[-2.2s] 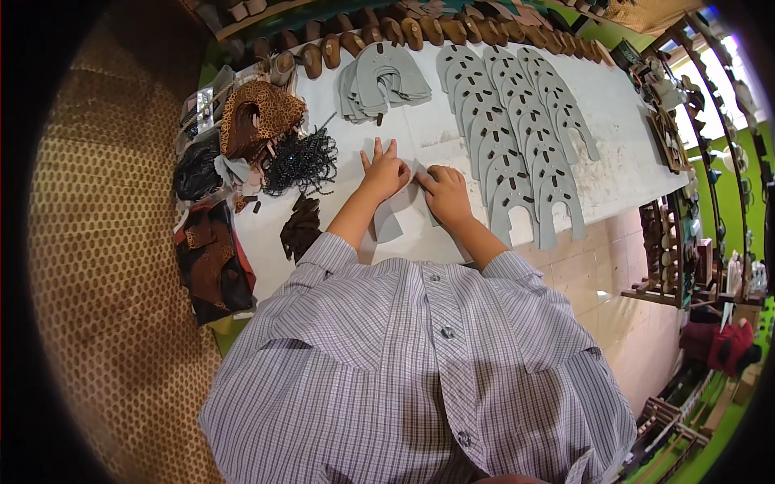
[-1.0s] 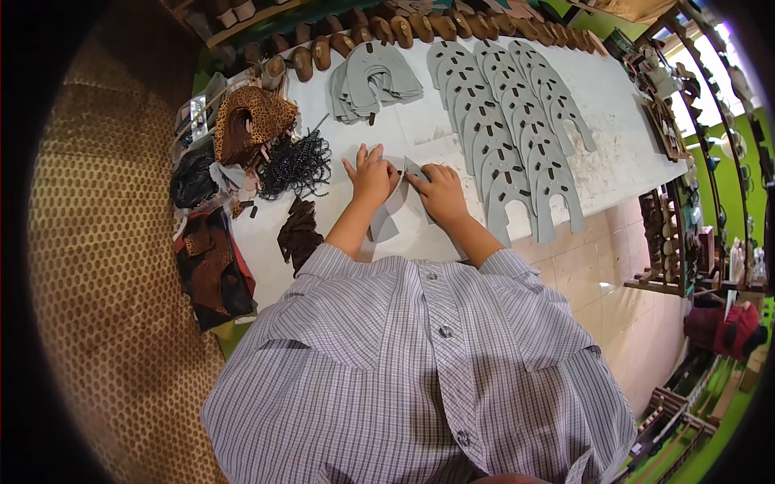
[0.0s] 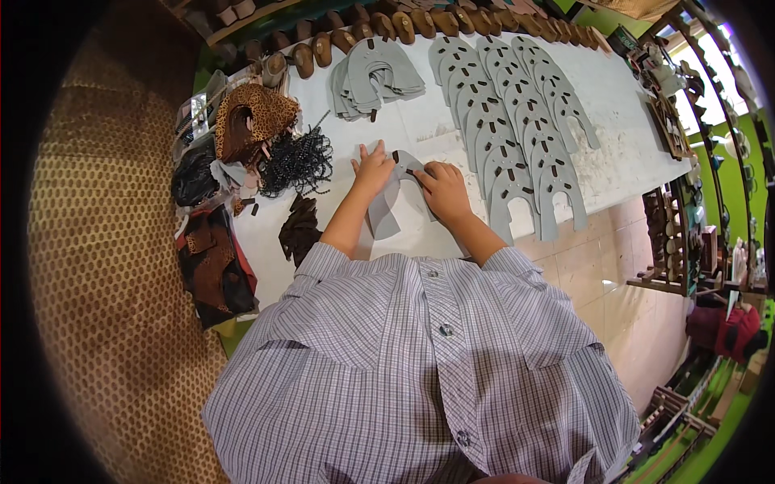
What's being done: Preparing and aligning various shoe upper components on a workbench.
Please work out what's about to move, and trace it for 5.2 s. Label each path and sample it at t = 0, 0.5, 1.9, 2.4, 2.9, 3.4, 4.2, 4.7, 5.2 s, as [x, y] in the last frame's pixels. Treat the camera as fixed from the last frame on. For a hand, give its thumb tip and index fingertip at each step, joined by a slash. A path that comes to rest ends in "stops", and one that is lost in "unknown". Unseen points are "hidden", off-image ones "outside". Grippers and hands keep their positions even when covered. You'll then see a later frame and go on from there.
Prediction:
left hand: [393, 164]/[383, 145] [402, 184]/[404, 166] [391, 170]/[393, 166] [395, 169]/[397, 166] [407, 161]/[402, 161] [396, 160]/[383, 144] [406, 215]/[393, 187] [405, 234]/[389, 208] [405, 246]/[388, 222]

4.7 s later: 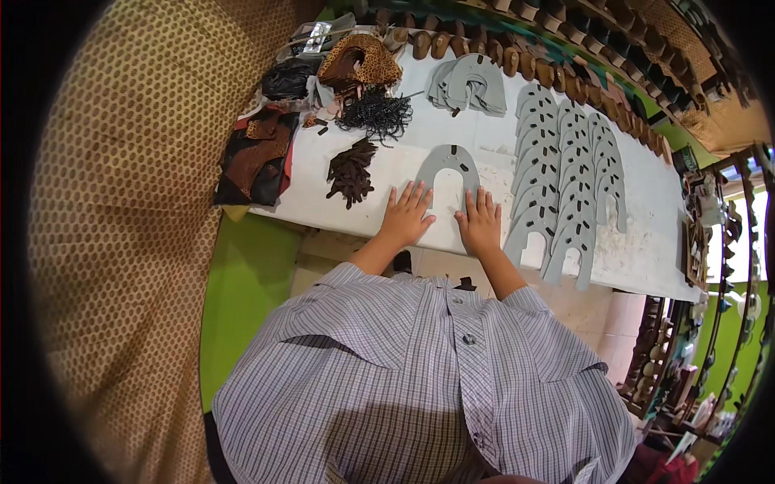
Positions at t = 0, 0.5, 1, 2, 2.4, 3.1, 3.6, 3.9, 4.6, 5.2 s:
small dark brown strip: hidden hidden hidden [398, 183] [434, 172] stops
left hand: [432, 218]/[430, 190] [427, 227]/[424, 200] [411, 247]/[412, 221] [384, 198]/[385, 188] [430, 177]/[428, 173] [436, 170]/[430, 168] [434, 169]/[429, 171] [435, 169]/[430, 170] [434, 169]/[423, 161] [434, 171]/[422, 160]

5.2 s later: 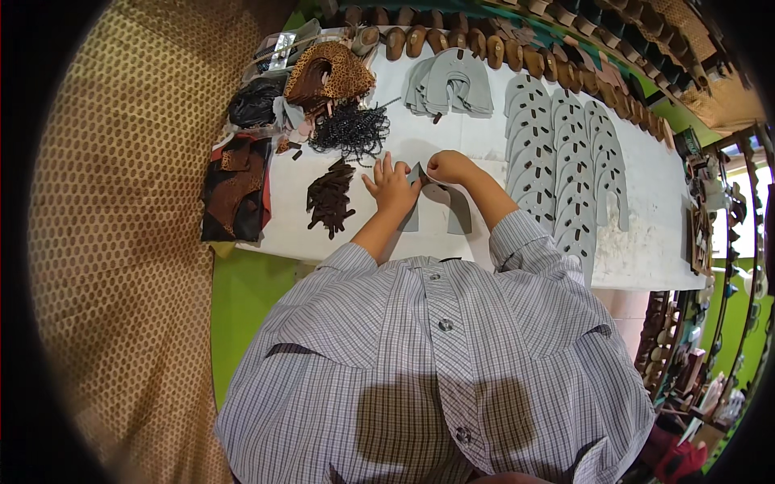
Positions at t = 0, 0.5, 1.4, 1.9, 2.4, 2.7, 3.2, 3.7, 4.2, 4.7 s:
left hand: [421, 182]/[406, 172] [424, 192]/[415, 169] [424, 193]/[424, 182] stops
right hand: [431, 173]/[430, 173] [436, 168]/[435, 166] [427, 177]/[441, 170] [434, 166]/[440, 154] [449, 164]/[452, 162] [446, 163]/[447, 162] [441, 171]/[431, 169] [440, 170]/[434, 168] [433, 167]/[437, 167] [426, 175]/[439, 171]

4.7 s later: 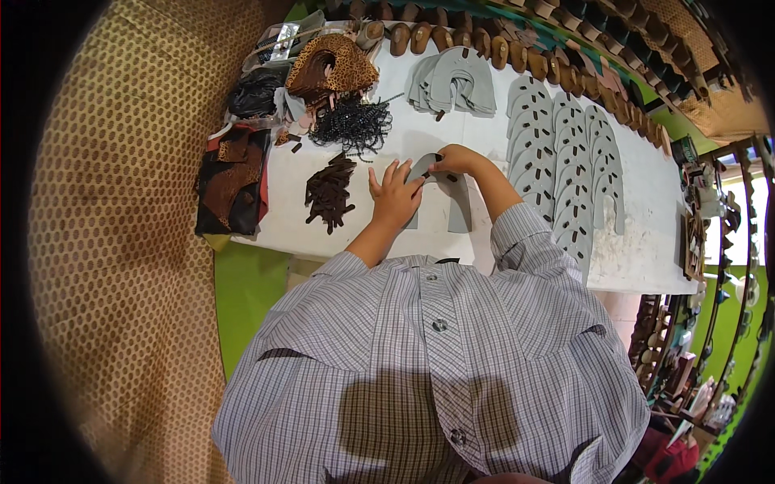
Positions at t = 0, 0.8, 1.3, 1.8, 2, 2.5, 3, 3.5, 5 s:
gray U-shaped shoe upper: [437, 172] [438, 172] [437, 172] [437, 172] [437, 172] [437, 172] [437, 172] [437, 172] [611, 209]
small dark brown strip: [452, 178] [451, 179] [450, 179] [452, 181] [452, 181] [452, 181] [452, 181] [452, 181] [622, 217]
small dark brown strip: [426, 174] [425, 174] [426, 170] [426, 175] [426, 175] [426, 175] [426, 175] [426, 175] [611, 195]
left hand: [419, 191]/[421, 182] [418, 189]/[424, 173] [422, 191]/[424, 168] [428, 211]/[422, 177] [426, 221]/[417, 186] [426, 232]/[415, 195] [404, 224]/[406, 210] [398, 213]/[399, 208] [582, 227]/[582, 225]
right hand: [426, 173]/[439, 168] [458, 188]/[459, 178] [451, 192]/[455, 174] [437, 219]/[458, 192] [436, 222]/[456, 194] [419, 189]/[438, 158] [454, 229]/[461, 214] [459, 222]/[460, 211] [615, 239]/[613, 236]

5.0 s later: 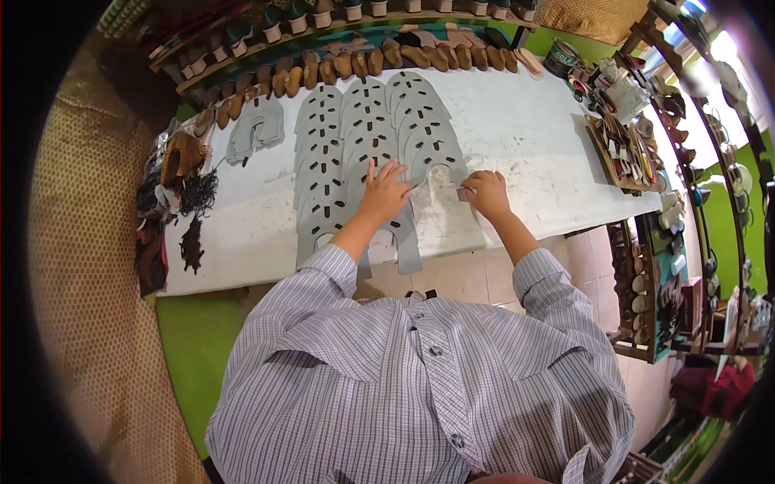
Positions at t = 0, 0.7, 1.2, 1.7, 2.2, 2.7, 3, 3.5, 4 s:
small dark brown strip: [451, 160] [447, 162] [446, 164] [445, 163] [442, 155] [438, 148] stops
small dark brown strip: [420, 145] [425, 168] [423, 170] [423, 168] [419, 160] [414, 153] [411, 148] [411, 148] hidden
left hand: [406, 194]/[406, 192] [424, 208]/[417, 199] [415, 183]/[406, 178] [409, 167]/[408, 169] [426, 176]/[416, 155] [416, 187]/[403, 161] [361, 182]/[344, 161] [279, 210]/[268, 190] [270, 218]/[258, 198]
right hand: [468, 189]/[466, 186] [460, 184]/[463, 187] [456, 166]/[460, 161] [457, 165]/[459, 164] [442, 176]/[448, 156] [427, 177]/[437, 152] [373, 183]/[374, 149] [278, 213]/[278, 192] [274, 211]/[276, 191]

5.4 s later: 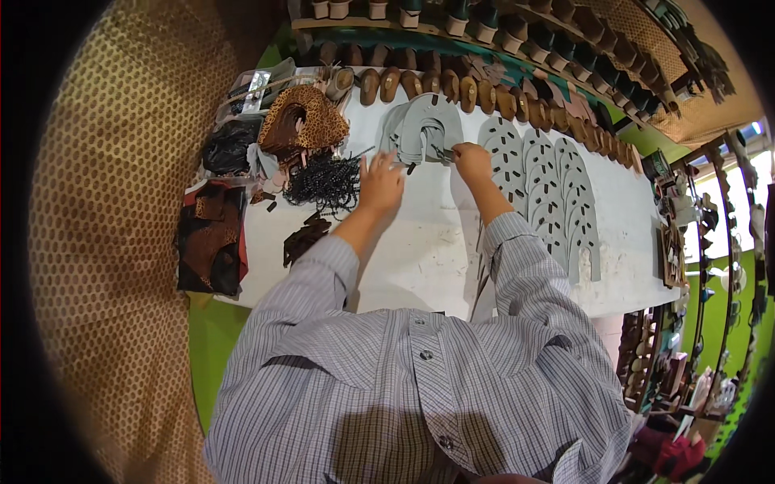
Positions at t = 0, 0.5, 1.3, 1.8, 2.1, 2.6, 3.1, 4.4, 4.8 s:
gray U-shaped shoe upper: [432, 115] [435, 114] [418, 221] stops
small dark brown strip: hidden hidden hidden hidden hidden hidden hidden [323, 231] [405, 223]
left hand: [404, 180]/[403, 171] [394, 149]/[396, 147] [380, 268]/[379, 260] [409, 264]/[400, 232] [406, 268]/[396, 237] [403, 267]/[394, 237] [399, 262]/[392, 237] [366, 307]/[365, 294] [378, 286]/[380, 273]
right hand: [456, 153]/[455, 150] [458, 155]/[456, 152] [437, 279]/[437, 270] [415, 259]/[430, 233] [416, 263]/[430, 237] [415, 262]/[428, 237] [423, 258]/[427, 236] [332, 243]/[327, 238] [407, 228]/[407, 223]

